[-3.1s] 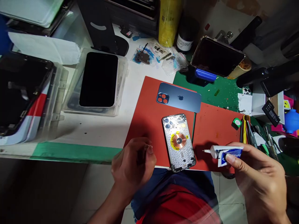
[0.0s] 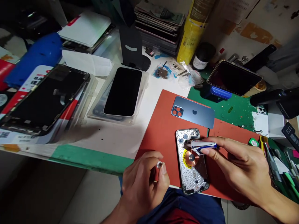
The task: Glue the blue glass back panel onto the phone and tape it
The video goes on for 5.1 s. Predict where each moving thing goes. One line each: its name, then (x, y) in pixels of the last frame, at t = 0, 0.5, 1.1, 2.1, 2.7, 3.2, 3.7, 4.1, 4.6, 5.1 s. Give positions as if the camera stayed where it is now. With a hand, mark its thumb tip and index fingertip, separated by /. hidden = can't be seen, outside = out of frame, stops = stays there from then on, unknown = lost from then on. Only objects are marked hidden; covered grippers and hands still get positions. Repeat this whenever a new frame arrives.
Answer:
white and blue glue tube: (203, 146) (202, 149) (206, 149) (210, 149) (240, 156) (267, 165) (293, 174) (255, 214) outside outside
small white glue cap: (159, 166) (159, 166) (159, 166) (159, 165) (158, 164) (154, 166) (152, 170) outside outside outside
left hand: (158, 164)/(160, 166) (158, 164)/(161, 165) (158, 163)/(161, 164) (158, 162)/(160, 164) (157, 162)/(159, 162) (154, 166)/(155, 167) (150, 170)/(153, 171) outside outside unknown
right hand: (207, 149)/(203, 143) (206, 150)/(202, 146) (209, 150)/(205, 147) (214, 150)/(211, 147) (242, 160)/(239, 149) unknown

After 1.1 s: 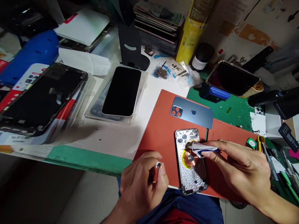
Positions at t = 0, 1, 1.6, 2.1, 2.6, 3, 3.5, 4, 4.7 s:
white and blue glue tube: (205, 149) (210, 149) (238, 156) (265, 165) (290, 173) (253, 213) outside outside outside
small white glue cap: (158, 166) (158, 166) (157, 165) (153, 166) (150, 171) outside outside outside outside
left hand: (157, 163)/(160, 165) (157, 163)/(159, 164) (156, 163)/(157, 163) (153, 166)/(154, 168) (149, 170)/(152, 172) outside outside unknown
right hand: (208, 150)/(204, 147) (213, 150)/(210, 147) (240, 160)/(237, 149) unknown

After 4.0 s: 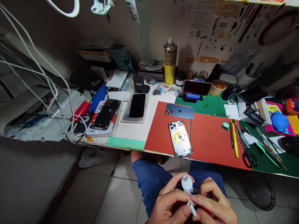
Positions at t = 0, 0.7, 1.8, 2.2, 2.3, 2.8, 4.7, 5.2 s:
white and blue glue tube: (188, 185) (187, 184) (190, 185) (187, 183) (188, 184) (187, 194) outside hidden
small white glue cap: (192, 209) (207, 181) (201, 181) (196, 182) (193, 183) hidden hidden hidden
left hand: (190, 215)/(193, 206) (180, 195)/(195, 194) (181, 193)/(197, 193) (185, 195)/(194, 188) (185, 195)/(193, 188) (180, 205)/(194, 203) unknown
right hand: (197, 210)/(193, 196) (207, 183)/(203, 181) (203, 179)/(198, 181) (197, 181)/(194, 184) (197, 180)/(199, 191) (195, 185)/(200, 197) outside (274, 91)/(283, 92)

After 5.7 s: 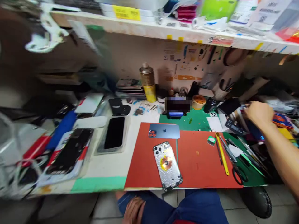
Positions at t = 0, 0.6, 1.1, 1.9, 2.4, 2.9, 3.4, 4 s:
phone body with exposed copper coil: (167, 165) (167, 165) (166, 169) (161, 166) (154, 160) stops
right hand: (251, 97)/(248, 105) (162, 202)/(182, 172) (163, 191)/(181, 169) (170, 197)/(191, 169) (201, 169)/(202, 167) (200, 168)/(201, 166) (199, 168)/(200, 169) (199, 167)/(199, 168)

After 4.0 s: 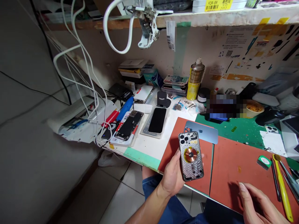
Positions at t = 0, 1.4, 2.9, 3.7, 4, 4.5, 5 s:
phone body with exposed copper coil: (191, 156) (190, 156) (183, 151) (190, 153) stops
left hand: (180, 149)/(192, 143) (180, 149)/(192, 143) (177, 145)/(183, 138) (180, 146)/(193, 143) stops
right hand: (242, 184)/(242, 186) (240, 184)/(242, 186) (249, 187)/(247, 183) unknown

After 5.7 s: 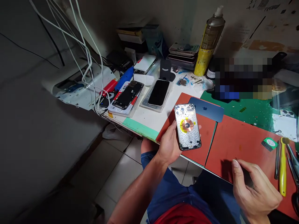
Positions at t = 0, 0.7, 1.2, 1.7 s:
phone body with exposed copper coil: (188, 127) (188, 127) (187, 127) (192, 137)
left hand: (178, 119)/(189, 114) (177, 120)/(187, 114) (177, 120)/(188, 114) (173, 130)/(187, 122)
right hand: (233, 162)/(233, 164) (232, 161)/(233, 163) (233, 161)/(233, 162) (213, 169)/(236, 150)

